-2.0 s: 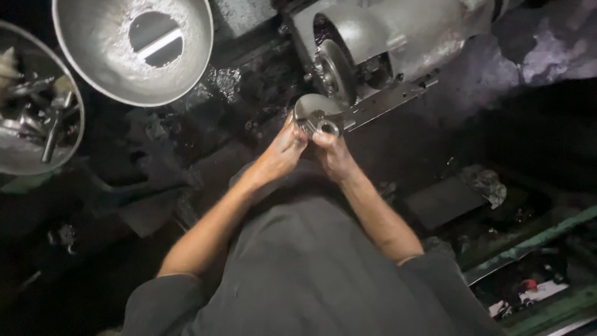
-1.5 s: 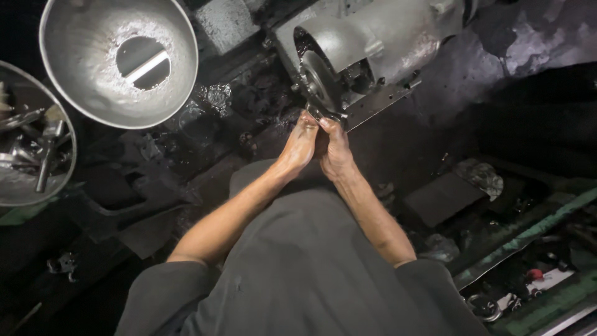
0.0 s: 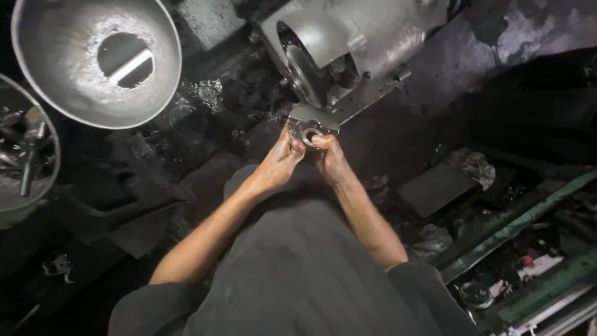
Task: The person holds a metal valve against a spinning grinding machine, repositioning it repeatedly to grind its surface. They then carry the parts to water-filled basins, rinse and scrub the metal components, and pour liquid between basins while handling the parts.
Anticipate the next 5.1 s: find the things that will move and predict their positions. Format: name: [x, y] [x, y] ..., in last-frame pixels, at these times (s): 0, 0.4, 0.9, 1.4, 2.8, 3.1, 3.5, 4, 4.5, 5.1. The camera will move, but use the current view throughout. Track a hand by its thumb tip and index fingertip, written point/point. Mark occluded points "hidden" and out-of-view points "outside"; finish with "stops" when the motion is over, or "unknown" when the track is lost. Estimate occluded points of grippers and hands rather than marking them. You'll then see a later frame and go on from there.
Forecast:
round metal disc with shaft: [312, 126] [330, 122] [350, 149] [319, 120] [351, 170] [334, 152] [328, 114] [332, 124] [318, 136] [334, 126]
left hand: [307, 141]/[311, 117] [316, 133]/[329, 122] [314, 139]/[342, 130] [305, 130]/[316, 115] [320, 189]/[336, 144] [315, 176]/[322, 136] [314, 129]/[319, 118] [315, 129]/[312, 123] [311, 147]/[311, 129] [318, 131]/[320, 116]
right hand: [318, 140]/[304, 132] [335, 129]/[319, 124] [339, 181]/[343, 149] [320, 131]/[305, 122] [359, 162]/[331, 161] [357, 146]/[328, 149] [357, 112]/[323, 121] [356, 121]/[322, 132] [342, 138]/[318, 138] [354, 126]/[329, 134]

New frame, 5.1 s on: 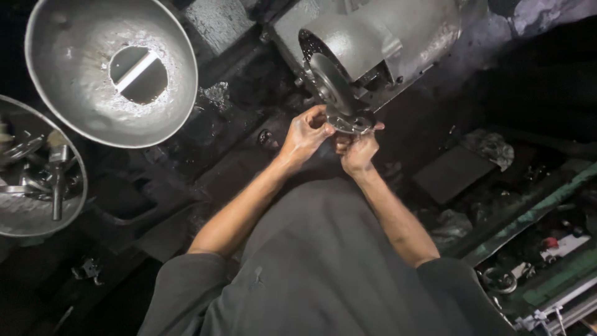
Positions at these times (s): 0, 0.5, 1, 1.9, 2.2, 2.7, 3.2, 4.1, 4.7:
round metal disc with shaft: [350, 121] [332, 151] [349, 139] [360, 126] [354, 142] [357, 130] [371, 154] [332, 118] [371, 168]
left hand: [334, 128]/[335, 113] [321, 169]/[326, 131] [323, 134]/[333, 129] [337, 133]/[342, 127] [335, 144]/[339, 127] [351, 133]/[340, 116] [358, 164]/[359, 131] [322, 122]/[332, 104] [345, 185]/[359, 139]
right hand: [370, 119]/[344, 129] [355, 136]/[326, 138] [338, 154]/[345, 131] [363, 146]/[357, 119] [369, 143]/[355, 127] [377, 118]/[350, 135] [394, 147]/[362, 133] [363, 112]/[318, 115] [414, 163]/[358, 143]

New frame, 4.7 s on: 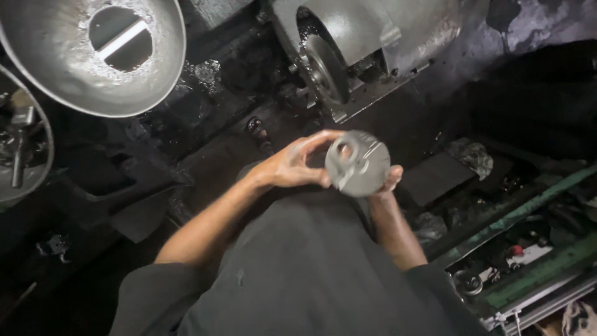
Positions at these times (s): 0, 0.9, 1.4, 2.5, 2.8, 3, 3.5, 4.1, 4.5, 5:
round metal disc with shaft: [357, 163] [339, 121] [349, 146] [348, 168] [325, 144] [335, 125] [326, 109] [315, 111] [339, 105] [347, 154]
left hand: [330, 178]/[349, 133] [320, 118]/[326, 114] [324, 135]/[335, 137] [323, 157]/[328, 149] [304, 152]/[320, 116] [301, 130]/[313, 108] [308, 114]/[309, 112] [312, 114]/[306, 117] [318, 111]/[311, 110] [313, 174]/[327, 130]
right hand: [400, 163]/[347, 138] [331, 131]/[320, 122] [345, 160]/[341, 133] [348, 182]/[336, 145] [364, 141]/[327, 129] [370, 132]/[328, 140] [344, 102]/[330, 126] [326, 104]/[317, 127] [351, 101]/[336, 119] [380, 154]/[351, 141]

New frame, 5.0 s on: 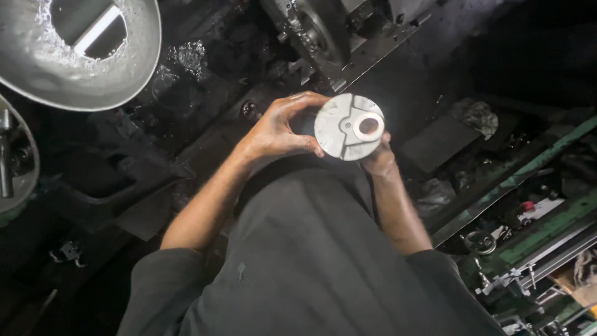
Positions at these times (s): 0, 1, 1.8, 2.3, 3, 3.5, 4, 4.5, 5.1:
round metal disc with shaft: [349, 126] [304, 82] [295, 86] [298, 86] [326, 113] [302, 88] [311, 92] [299, 86] [312, 78]
left hand: [317, 151]/[326, 102] [304, 91]/[300, 82] [296, 100]/[293, 90] [304, 88]/[299, 85] [318, 124]/[318, 102] [303, 99]/[303, 98] [304, 102]/[305, 101] [296, 105]/[293, 95] [304, 86]/[303, 76]
right hand: [383, 123]/[352, 113] [322, 85]/[319, 104] [310, 91]/[303, 108] [315, 86]/[314, 104] [341, 110]/[333, 136] [319, 94]/[315, 110] [328, 100]/[322, 118] [312, 92]/[305, 114] [328, 78]/[320, 98]

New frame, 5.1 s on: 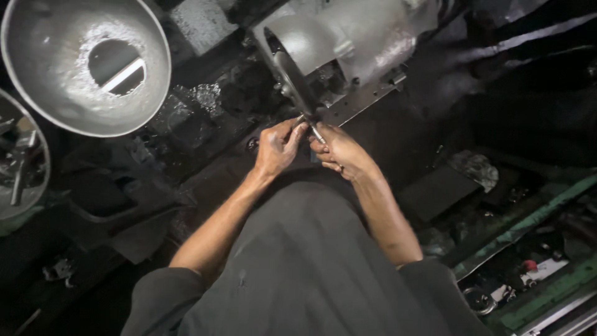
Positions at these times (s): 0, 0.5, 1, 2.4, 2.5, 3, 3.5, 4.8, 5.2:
round metal disc with shaft: [305, 121] [294, 135] [297, 123] [306, 124] [311, 124] [294, 131] [242, 154] [316, 127] [321, 144]
left hand: [297, 128]/[297, 119] [293, 150]/[295, 132] [297, 127]/[295, 122] [303, 137]/[297, 128] [306, 137]/[298, 127] [287, 143]/[284, 128] [245, 149]/[241, 142] [312, 132]/[306, 135] [323, 146]/[327, 147]
right hand: [320, 122]/[312, 140] [309, 136]/[302, 157] [313, 126]/[308, 143] [326, 129]/[320, 144] [331, 129]/[325, 143] [311, 135]/[303, 153] [261, 153]/[261, 172] [331, 130]/[324, 146] [327, 151]/[324, 146]

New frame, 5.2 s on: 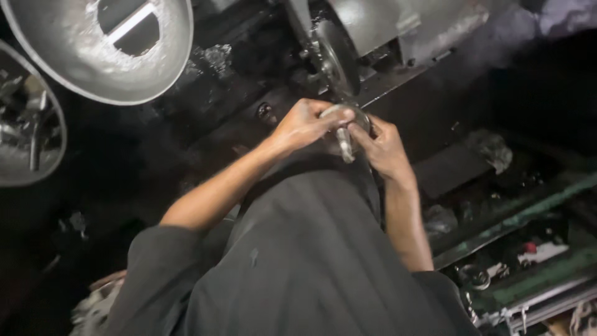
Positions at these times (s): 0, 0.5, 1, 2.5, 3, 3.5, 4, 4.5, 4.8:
round metal disc with shaft: [343, 119] [361, 108] [346, 95] [337, 92] [336, 92] [351, 83] [358, 96] [348, 102] [347, 82]
left hand: [346, 122]/[349, 123] [338, 101]/[351, 110] [329, 75]/[346, 86] [328, 75]/[341, 84] [328, 83]/[342, 92] [324, 76]/[350, 92] [332, 90]/[346, 96] [330, 87]/[345, 94] [326, 84]/[346, 93]
right hand: [350, 128]/[346, 122] [366, 118]/[366, 103] [355, 99]/[354, 92] [347, 101]/[352, 78] [339, 102]/[342, 81] [351, 91]/[355, 68] [354, 110]/[361, 89] [345, 115]/[348, 94] [346, 93]/[348, 75]

